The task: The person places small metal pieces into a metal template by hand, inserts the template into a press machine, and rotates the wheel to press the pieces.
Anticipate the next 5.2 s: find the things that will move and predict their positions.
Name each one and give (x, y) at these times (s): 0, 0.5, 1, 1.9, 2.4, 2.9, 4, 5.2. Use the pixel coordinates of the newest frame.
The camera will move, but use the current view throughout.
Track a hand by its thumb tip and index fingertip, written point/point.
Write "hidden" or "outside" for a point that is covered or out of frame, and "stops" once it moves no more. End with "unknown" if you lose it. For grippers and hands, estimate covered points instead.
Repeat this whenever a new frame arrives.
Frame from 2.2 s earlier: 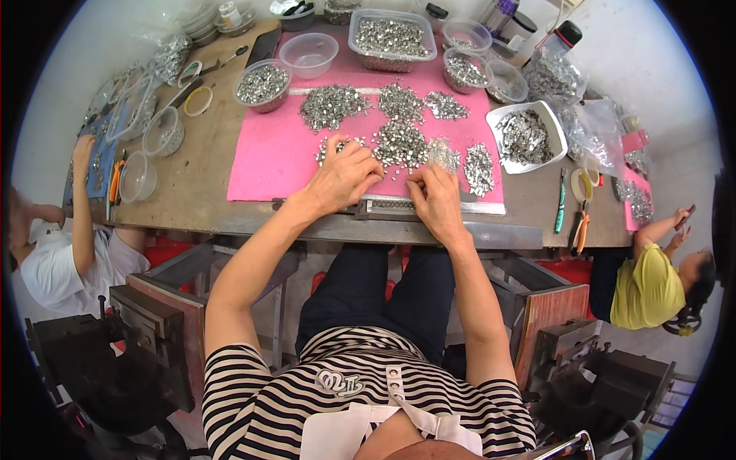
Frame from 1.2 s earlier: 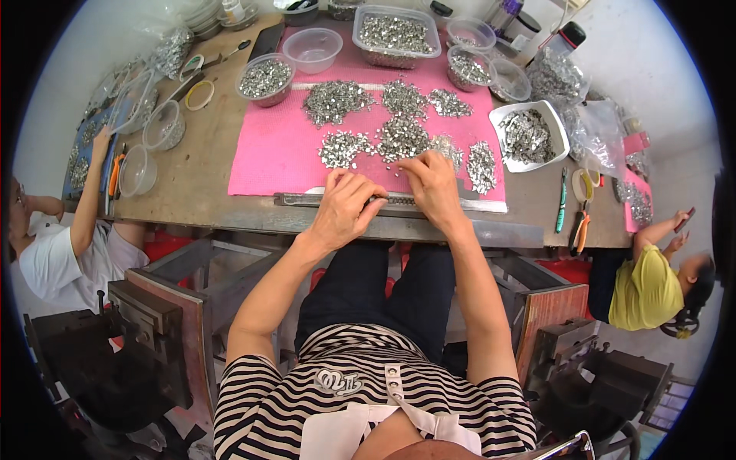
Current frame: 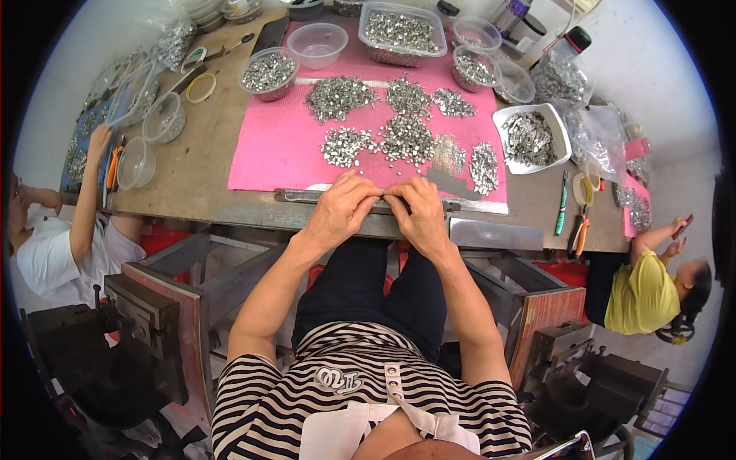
left hand: (373, 199)/(376, 191) (375, 199)/(378, 193) (373, 196)/(377, 190) (390, 198)/(382, 185) (396, 194)/(385, 180) (389, 163)/(385, 159) (382, 165)/(381, 160) (399, 202)/(399, 195)
right hand: (389, 198)/(390, 192) (422, 176)/(425, 172) (418, 172)/(421, 168) (418, 178)/(417, 166) (433, 185)/(428, 176) (416, 178)/(418, 173) (408, 187)/(411, 182) (423, 177)/(427, 176)

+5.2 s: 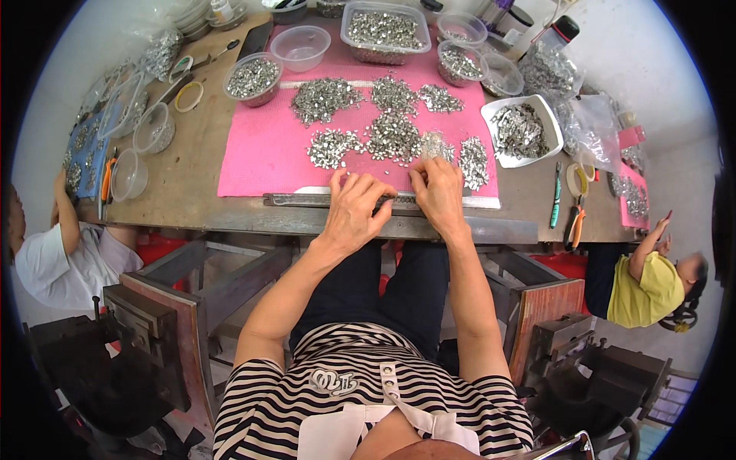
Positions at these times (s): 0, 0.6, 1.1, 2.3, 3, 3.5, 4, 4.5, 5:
left hand: (388, 201)/(388, 194) (392, 197)/(389, 190) (397, 197)/(391, 185) (401, 195)/(396, 190) (396, 177)/(396, 162) (375, 192)/(379, 177) (376, 167)/(375, 163) (404, 199)/(402, 193) (369, 189)/(371, 183)
right hand: (412, 174)/(416, 174) (406, 195)/(410, 195) (403, 166)/(406, 163) (405, 175)/(408, 169) (416, 196)/(415, 191) (415, 187)/(410, 173) (414, 177)/(415, 171) (425, 189)/(428, 184) (420, 202)/(425, 186)

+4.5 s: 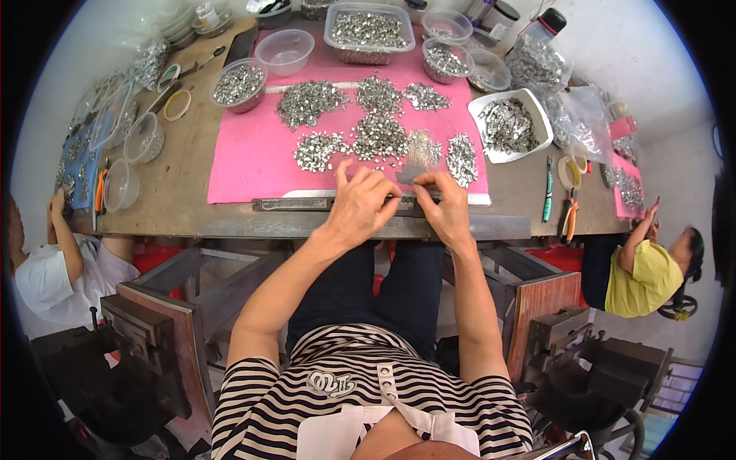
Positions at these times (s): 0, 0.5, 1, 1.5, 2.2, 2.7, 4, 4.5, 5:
slotted metal template: (406, 206) (385, 204) (382, 203) (382, 204) (413, 203) (401, 216) (383, 214) (383, 214) (389, 208)
narrow dark metal bar: (293, 205) (293, 205) (293, 205) (293, 205) (418, 205) hidden hidden hidden hidden
left hand: (394, 199)/(392, 193) (358, 190)/(360, 184) (350, 196)/(348, 194) (297, 203)/(286, 187) (395, 215)/(400, 193) (387, 223)/(390, 207) (363, 182)/(361, 178) (359, 182)/(358, 179) (373, 191)/(373, 189)
right hand: (415, 188)/(418, 183) (410, 202)/(415, 185) (410, 198)/(417, 183) (411, 197)/(418, 184) (434, 203)/(439, 192) (429, 225)/(425, 222) (419, 171)/(421, 170) (423, 180)/(424, 177) (408, 209)/(413, 206)

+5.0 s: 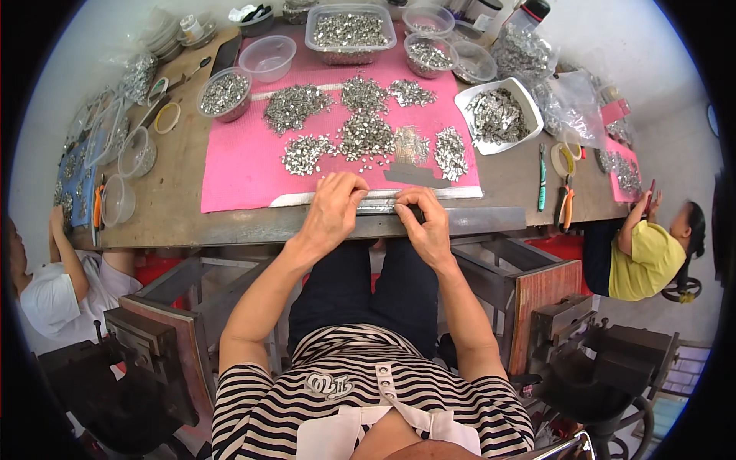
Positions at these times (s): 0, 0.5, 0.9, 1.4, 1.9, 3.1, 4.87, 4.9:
left hand: (360, 191)/(361, 189) (379, 202)/(378, 199) (339, 197)/(338, 193) (329, 205)/(330, 201) (334, 206)/(334, 201) (345, 107)/(342, 104) (352, 191)/(352, 187) (352, 191)/(352, 187)
right hand: (397, 206)/(402, 203) (399, 210)/(400, 205) (412, 205)/(409, 199) (413, 204)/(411, 198) (415, 203)/(412, 198) (391, 116)/(393, 113) (392, 210)/(393, 204) (392, 210)/(392, 205)

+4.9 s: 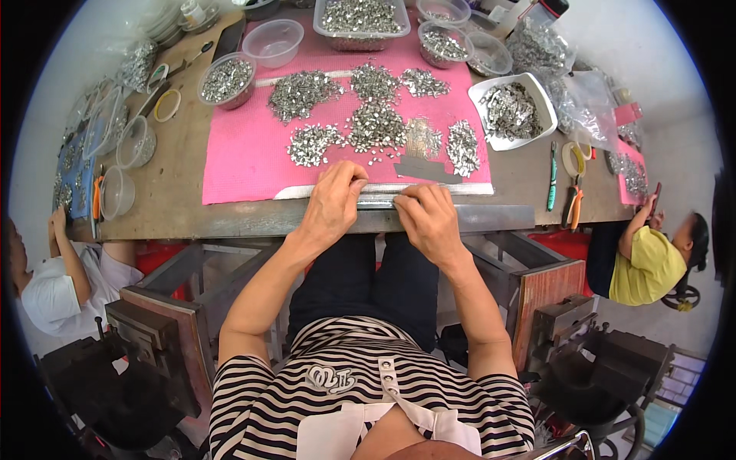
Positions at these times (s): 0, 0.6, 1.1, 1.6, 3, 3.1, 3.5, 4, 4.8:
slotted metal template: (376, 202) (376, 202) (401, 203) (383, 203) stops
left hand: (361, 183)/(361, 179) (388, 200)/(388, 193) (388, 209)/(392, 196) (376, 211)/(380, 180) (404, 158)/(406, 152) (407, 157)/(408, 151) (404, 157)/(407, 153) (408, 157)/(408, 150) (390, 165)/(395, 158)
right hand: (401, 204)/(402, 199) (401, 173)/(408, 172) (412, 192)/(415, 191) (394, 201)/(398, 198) (438, 186)/(435, 175) (438, 186)/(436, 177) (438, 176)/(437, 168) (424, 158)/(426, 154) (612, 432)/(563, 441)

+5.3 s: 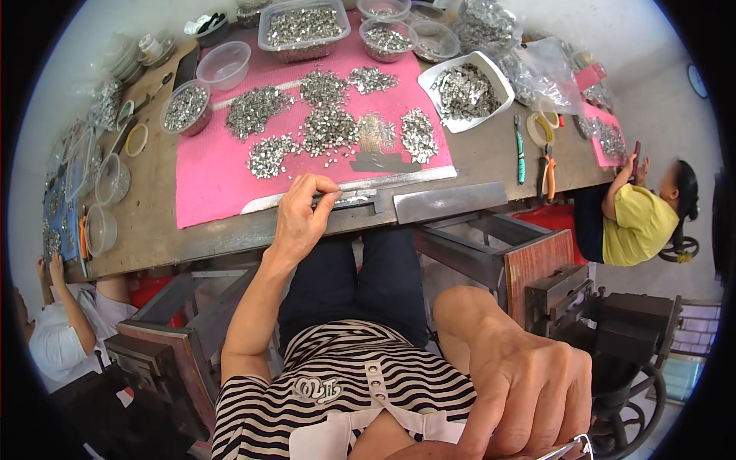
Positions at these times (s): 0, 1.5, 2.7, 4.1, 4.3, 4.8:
left hand: (333, 193)/(330, 191) (346, 208)/(343, 189) stops
right hand: outside/(544, 434) (375, 157)/(377, 152) (370, 193)/(373, 190) (387, 154)/(385, 150) (391, 155)/(387, 152) (387, 157)/(380, 153)

